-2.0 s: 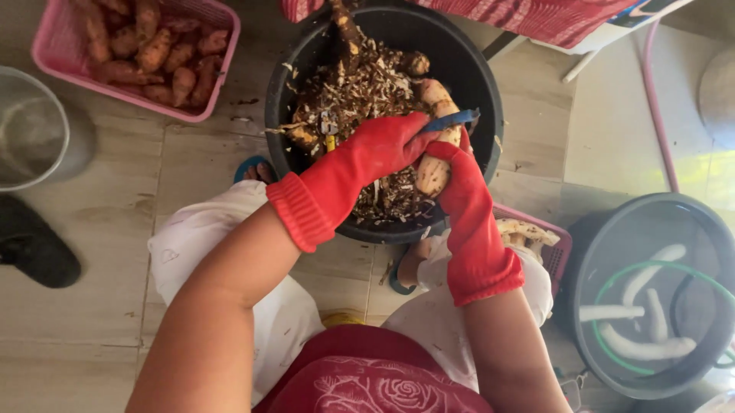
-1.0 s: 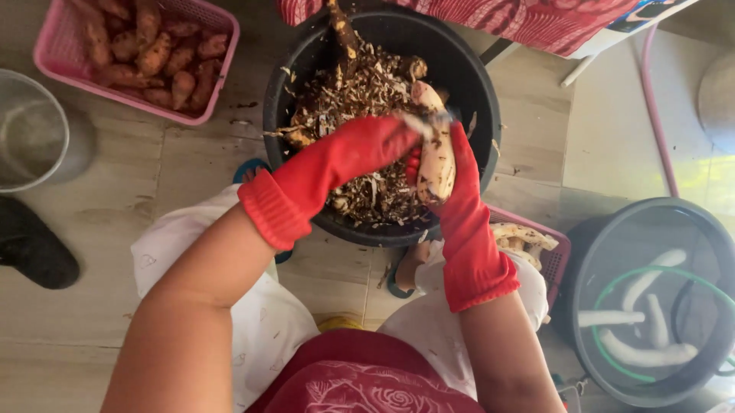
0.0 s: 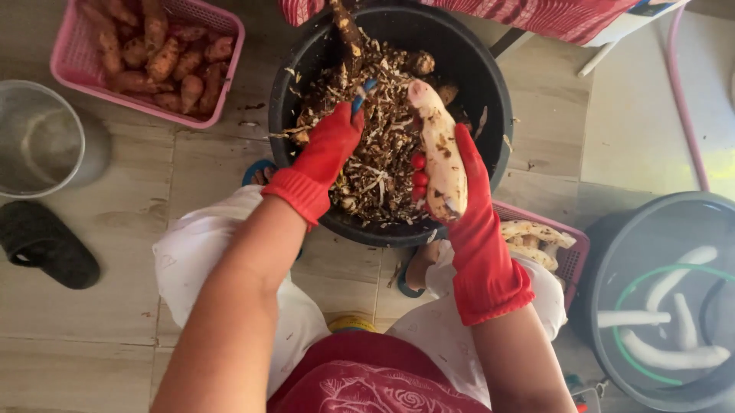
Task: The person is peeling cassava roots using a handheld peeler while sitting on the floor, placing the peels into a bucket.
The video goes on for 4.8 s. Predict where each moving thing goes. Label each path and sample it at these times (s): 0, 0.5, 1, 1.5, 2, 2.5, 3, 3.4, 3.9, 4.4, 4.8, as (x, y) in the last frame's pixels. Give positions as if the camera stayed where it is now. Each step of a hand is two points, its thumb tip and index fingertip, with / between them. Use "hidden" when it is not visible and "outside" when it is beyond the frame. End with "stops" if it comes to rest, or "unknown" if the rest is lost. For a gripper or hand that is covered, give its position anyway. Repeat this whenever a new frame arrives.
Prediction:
partly peeled cassava root: (441, 149) (504, 120) (486, 121) (493, 84) (474, 61) (481, 63) (467, 53) (481, 40) (457, 60) (442, 67) (450, 64)
blue peeler: (362, 96) (382, 166) stops
yellow-handled peeling knife: hidden (352, 125) (362, 147) (474, 79) (465, 79) (468, 80) (464, 93) (397, 31) (425, 49) (420, 34) (410, 17)
left hand: (363, 111)/(353, 120) (363, 143)/(350, 134) (375, 129)/(371, 142) (442, 116)/(499, 36) (477, 138)/(495, 26) (475, 128)/(495, 28) (469, 114)/(479, 58) (380, 40)/(387, 28) (428, 75)/(428, 30) (420, 54)/(414, 25) (402, 40)/(396, 18)
right hand: (471, 126)/(424, 139) (530, 106)/(495, 107) (517, 107)/(482, 112) (510, 54)/(489, 51) (474, 93)/(461, 79) (463, 82)/(467, 41) (460, 92)/(443, 61) (510, 26)/(481, 22) (483, 34)/(451, 30) (468, 38)/(432, 43) (472, 39)/(428, 41)

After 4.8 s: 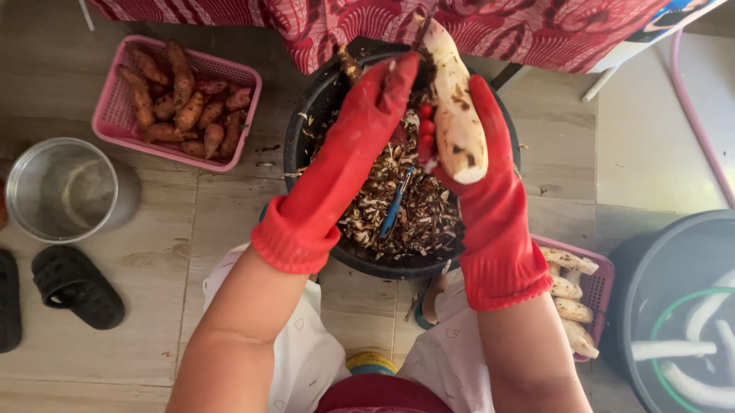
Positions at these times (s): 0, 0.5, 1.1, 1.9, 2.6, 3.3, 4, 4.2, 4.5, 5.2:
partly peeled cassava root: (456, 103) (452, 115) (426, 124) (459, 137) (436, 108) (457, 134) (456, 138) (462, 132) (469, 116) (473, 121)
yellow-handled peeling knife: (412, 60) (413, 86) (406, 50) (413, 94) (402, 69) (421, 94) (414, 94) (418, 85) (430, 145) (440, 138)
left hand: (406, 84)/(399, 61) (426, 105)/(418, 25) (416, 70)/(405, 50) (423, 113)/(426, 57) (406, 71)/(419, 64) (435, 117)/(434, 46) (424, 109)/(434, 52) (434, 103)/(435, 45) (426, 175)/(433, 92) (436, 164)/(450, 90)
right hand: (477, 78)/(432, 84) (473, 106)/(443, 78) (433, 119)/(430, 76) (472, 118)/(434, 119) (430, 142)/(442, 70) (473, 112)/(445, 105) (464, 106)/(433, 115) (476, 92)/(435, 101) (488, 92)/(456, 84) (485, 93)/(453, 71)

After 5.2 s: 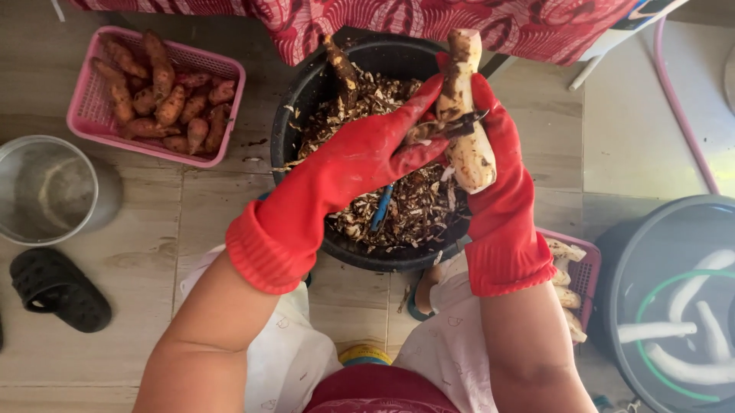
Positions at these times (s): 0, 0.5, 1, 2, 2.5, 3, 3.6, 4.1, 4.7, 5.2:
partly peeled cassava root: (463, 112) (467, 116) (440, 138) (453, 139) (460, 142) (453, 137) (467, 135) (447, 138) (442, 147) (449, 151)
yellow-handled peeling knife: (431, 130) (431, 115) (429, 95) (431, 98) (422, 106) (426, 104) (428, 116) (401, 109) (426, 125) (415, 126)
left hand: (427, 156)/(440, 80) (433, 140)/(441, 99) (440, 116)/(429, 92) (435, 122)/(423, 88) (429, 119)/(432, 83) (427, 117)/(424, 88) (441, 130)/(436, 96) (421, 95)/(426, 103) (410, 106)/(425, 130) (424, 141)/(421, 111)
right hand: (475, 83)/(443, 62) (481, 85)/(456, 75) (452, 97)/(431, 104) (473, 98)/(430, 122) (481, 111)/(435, 116) (473, 98)/(433, 126) (482, 89)/(438, 97) (454, 101)/(425, 122) (451, 118)/(432, 113) (464, 111)/(434, 131)

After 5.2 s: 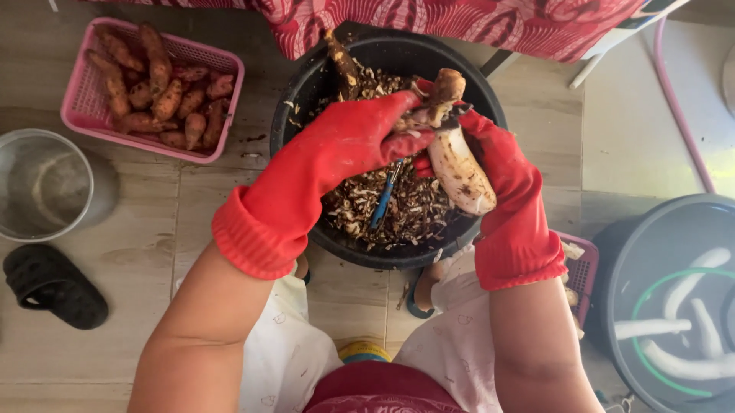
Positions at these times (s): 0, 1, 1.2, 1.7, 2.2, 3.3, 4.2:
partly peeled cassava root: (452, 147) (430, 146) (426, 145) (418, 152) (416, 155) (425, 150) (426, 186)
yellow-handled peeling knife: (419, 120) (399, 93) (393, 91) (397, 85) (399, 93) (399, 108) (396, 103)
left hand: (428, 135)/(425, 106) (395, 87)/(404, 94) (391, 87)/(392, 77) (419, 120)/(394, 75) (422, 123)/(400, 103) (421, 126)/(420, 96) (413, 146)/(399, 106)
right hand: (468, 107)/(437, 127) (413, 163)/(417, 93) (411, 165)/(421, 90) (404, 171)/(403, 106) (405, 177)/(403, 105) (410, 165)/(413, 114) (437, 211)/(394, 151)

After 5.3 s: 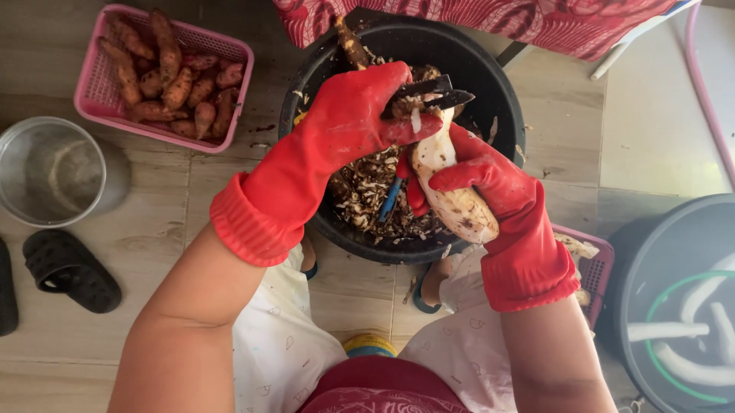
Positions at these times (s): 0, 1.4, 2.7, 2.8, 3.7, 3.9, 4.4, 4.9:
partly peeled cassava root: (443, 172) (434, 120) (474, 171) (473, 167) (464, 167) (465, 159) (448, 151) (445, 155)
yellow-handled peeling knife: (411, 101) (427, 80) (444, 172) (444, 170) (442, 162) (447, 154) (429, 150) (434, 162)
left hand: (429, 128)/(400, 103) (418, 95)/(435, 74) (453, 191)/(464, 131) (459, 182)/(470, 127) (441, 186)/(464, 124) (453, 176)/(465, 119) (431, 166)/(435, 123) (432, 183)/(431, 124)
right hand: (445, 187)/(411, 139) (422, 133)/(414, 94) (462, 192)/(444, 136) (465, 187)/(447, 134) (459, 185)/(441, 135) (456, 177)/(441, 125) (434, 170)/(431, 114) (428, 171)/(441, 115)

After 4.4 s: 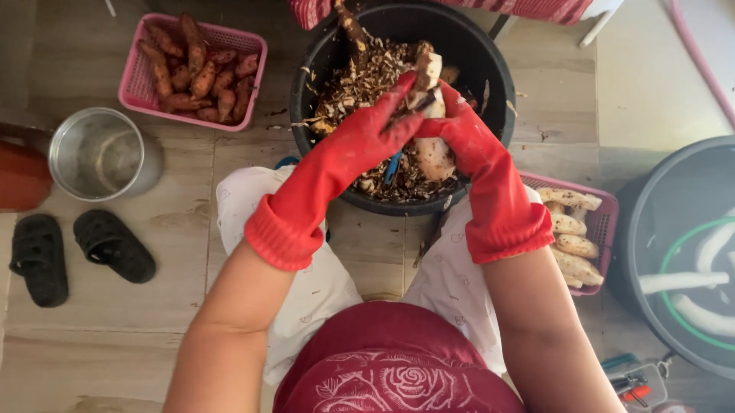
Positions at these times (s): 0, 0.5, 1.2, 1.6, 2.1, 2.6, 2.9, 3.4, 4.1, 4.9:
partly peeled cassava root: (431, 114) (431, 121) (426, 126) (424, 126) (421, 134) (419, 138) (417, 137) (432, 128) (437, 127) (425, 135)
yellow-handled peeling knife: (409, 109) (414, 120) (410, 107) (400, 120) (399, 117) (395, 119) (396, 100) (398, 117) (412, 124) (405, 108)
left hand: (412, 123)/(413, 84) (413, 138)/(410, 86) (425, 116)/(413, 101) (403, 134)/(401, 104) (406, 132)/(405, 80) (401, 135)/(402, 81) (402, 120)/(406, 86) (409, 130)/(410, 77) (415, 128)/(421, 101) (418, 119)/(416, 112)
right hand: (418, 132)/(413, 81) (415, 136)/(425, 85) (409, 146)/(410, 97) (406, 147)/(407, 95) (409, 160)/(404, 125) (407, 167)/(408, 134) (405, 167)/(398, 125) (415, 141)/(415, 95) (405, 141)/(427, 91) (383, 163)/(401, 108)

